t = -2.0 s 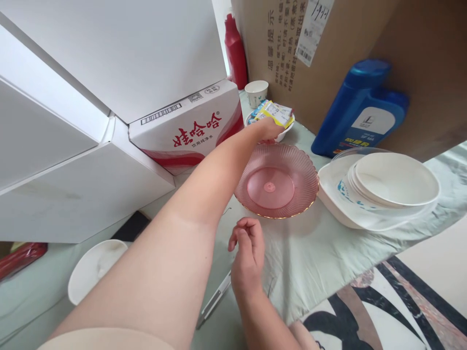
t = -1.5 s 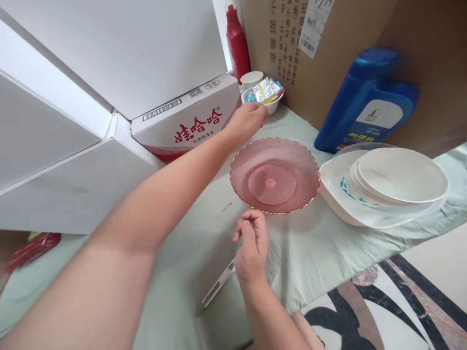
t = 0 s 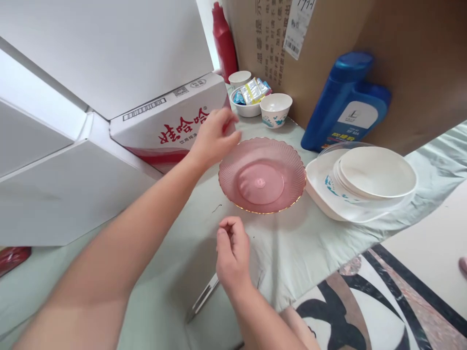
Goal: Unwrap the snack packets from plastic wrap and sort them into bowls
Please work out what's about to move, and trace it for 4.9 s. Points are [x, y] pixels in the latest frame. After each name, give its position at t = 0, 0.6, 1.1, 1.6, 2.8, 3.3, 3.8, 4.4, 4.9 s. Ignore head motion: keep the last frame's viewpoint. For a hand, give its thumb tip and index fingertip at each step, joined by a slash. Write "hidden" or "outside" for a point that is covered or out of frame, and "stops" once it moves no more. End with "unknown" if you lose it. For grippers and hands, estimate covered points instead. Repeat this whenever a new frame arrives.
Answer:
white paper bowl with teal print: [376, 175] [376, 175] [376, 175] [376, 175] [376, 175] [376, 175] [391, 166] [168, 193] [134, 230]
bunch of red snack packets: [13, 259] [13, 259] [13, 259] [11, 295] [156, 265] [163, 254] [163, 254] [163, 254] [148, 282]
clear plastic wrap sheet: [13, 259] [13, 259] [13, 259] [11, 295] [154, 263] [163, 254] [163, 254] [163, 254] [148, 279]
left hand: [238, 135]/[240, 126] [73, 342]/[84, 341] outside outside [154, 270]/[143, 258] [364, 205]/[393, 197] [364, 172]/[376, 178] [157, 224]/[166, 213] [171, 296]/[168, 271]
right hand: [220, 230]/[218, 229] [171, 296]/[177, 287] outside [4, 314]/[0, 300] [161, 291]/[162, 267] unknown

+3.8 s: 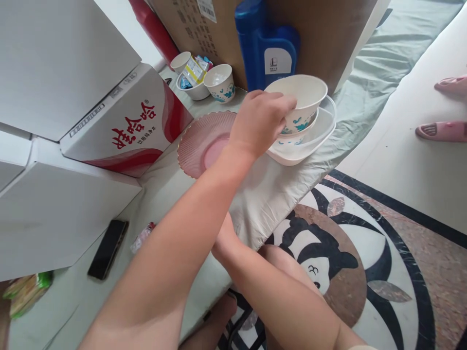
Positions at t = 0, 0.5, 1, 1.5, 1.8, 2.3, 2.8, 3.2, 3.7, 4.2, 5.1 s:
white paper bowl with teal print: [297, 103] [133, 192] [117, 234] stops
pink translucent scalloped bowl: [209, 146] [209, 146] [219, 151] [168, 190] stops
white utility knife: [198, 258] [198, 258] [198, 258] [198, 258] [198, 258] [163, 276] [145, 292] [128, 307] [128, 309] [147, 303] [184, 247]
bunch of red snack packets: [143, 238] [143, 238] [144, 267] [124, 293] [126, 292] [95, 320] [107, 317] [113, 300] [109, 298] [67, 328] [141, 305]
clear plastic wrap sheet: [143, 238] [143, 238] [142, 266] [120, 293] [123, 295] [86, 325] [98, 326] [103, 306] [97, 307] [50, 342] [129, 318]
left hand: [280, 117]/[292, 119] [129, 220]/[135, 209] [169, 274]/[161, 256] [148, 296]/[137, 281] [144, 294]/[121, 279] [103, 331]/[108, 300] [103, 323]/[119, 292] [106, 304]/[118, 281] [101, 309]/[117, 282] [37, 344]/[62, 308] [128, 314]/[135, 308]
right hand: [192, 206]/[192, 206] [177, 224]/[179, 212] [213, 197]/[218, 181] [175, 241]/[174, 219] [190, 266]/[178, 263] [148, 283]/[148, 272] unknown

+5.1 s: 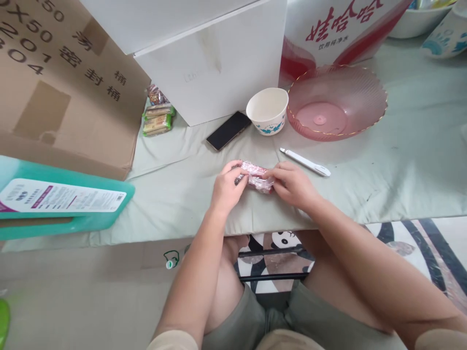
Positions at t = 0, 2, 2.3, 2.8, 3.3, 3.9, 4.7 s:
bunch of red snack packets: [256, 177] [246, 181] [241, 179] [251, 190] [256, 200] [262, 201] hidden
clear plastic wrap sheet: [256, 177] [239, 172] [243, 164] [224, 173] [221, 182] [222, 180] [249, 181]
left hand: [247, 175]/[250, 175] [219, 145]/[219, 153] [226, 145]/[226, 155] [191, 135]/[195, 149] [178, 144]/[179, 156] [173, 133]/[172, 155] [215, 148]/[216, 149]
right hand: [275, 180]/[261, 180] [249, 216]/[236, 218] [247, 180]/[236, 171] [255, 191]/[249, 180] [260, 200]/[248, 191] [262, 203]/[256, 196] unknown

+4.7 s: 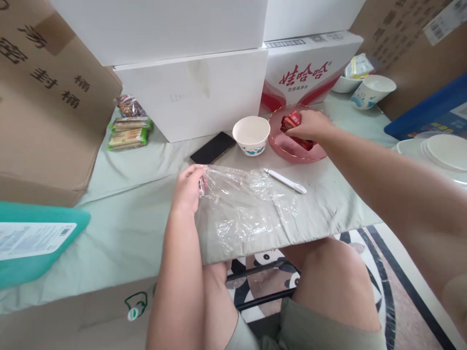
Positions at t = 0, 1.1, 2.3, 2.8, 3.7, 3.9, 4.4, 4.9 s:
clear plastic wrap sheet: [241, 202] [254, 204] [258, 197] [256, 192] [252, 199] [249, 200] [249, 202] [242, 209]
left hand: [206, 170]/[206, 170] [206, 168]/[204, 172] [226, 178]/[221, 174] [217, 178]/[214, 174] [212, 173]/[214, 185] [219, 189]/[215, 185] [217, 182]/[209, 181] [213, 191]/[204, 175]

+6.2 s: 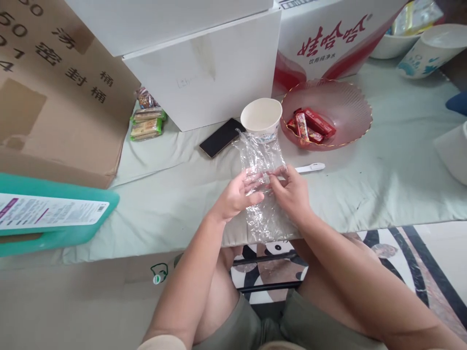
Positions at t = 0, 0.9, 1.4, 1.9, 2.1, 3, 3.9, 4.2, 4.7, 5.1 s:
white paper bowl with teal print: [261, 119] [261, 119] [261, 119] [261, 119] [261, 119] [261, 119] [261, 119] [264, 117] [262, 130] [260, 134]
clear plastic wrap sheet: [264, 187] [264, 191] [258, 187] [258, 181] [260, 183] [268, 169] [239, 140] [245, 138] [253, 135] [259, 133]
left hand: [263, 190]/[260, 170] [240, 177]/[242, 175] [240, 173]/[239, 171] [254, 183]/[253, 172] [254, 186]/[253, 177] [239, 173]/[238, 163] [240, 143]/[234, 140] [256, 125]/[262, 123] [256, 147]/[264, 143] [232, 169]/[233, 163]
right hand: [269, 178]/[273, 178] [278, 174]/[280, 176] [274, 179]/[285, 152] [268, 184]/[269, 185] [268, 185]/[265, 186] [272, 178]/[279, 179] [276, 171]/[277, 169] [279, 166]/[277, 165] [279, 174]/[276, 171] [286, 180]/[284, 173]

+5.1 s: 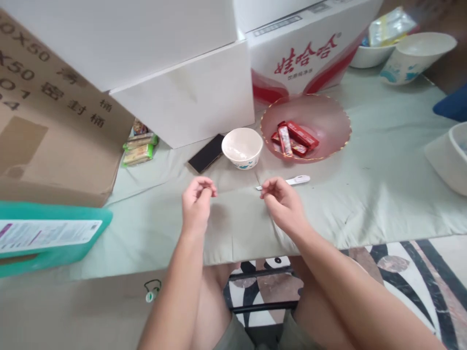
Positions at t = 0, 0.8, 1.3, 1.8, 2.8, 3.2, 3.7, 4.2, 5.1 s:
white utility knife: [288, 182] [288, 182] [288, 182] [288, 182] [225, 204] [242, 203] [280, 195] stops
wrapped bunch of green cracker packets: [138, 154] [127, 164] [142, 174] [199, 203] [209, 184] [191, 183] [222, 207] [214, 208] [208, 201]
left hand: [213, 188]/[213, 182] [143, 202]/[136, 195] [136, 201]/[128, 199] [206, 200]/[209, 191] [213, 183]/[210, 180] [191, 179]/[185, 175] [221, 210]/[218, 199] [193, 192]/[194, 196] [195, 196]/[197, 195]
right hand: [265, 198]/[263, 191] [142, 167]/[134, 160] [145, 183]/[153, 172] [248, 205]/[247, 193] [214, 197]/[222, 211] [236, 207]/[242, 215] [241, 206]/[240, 191] [241, 210]/[230, 197] [228, 205]/[228, 202]

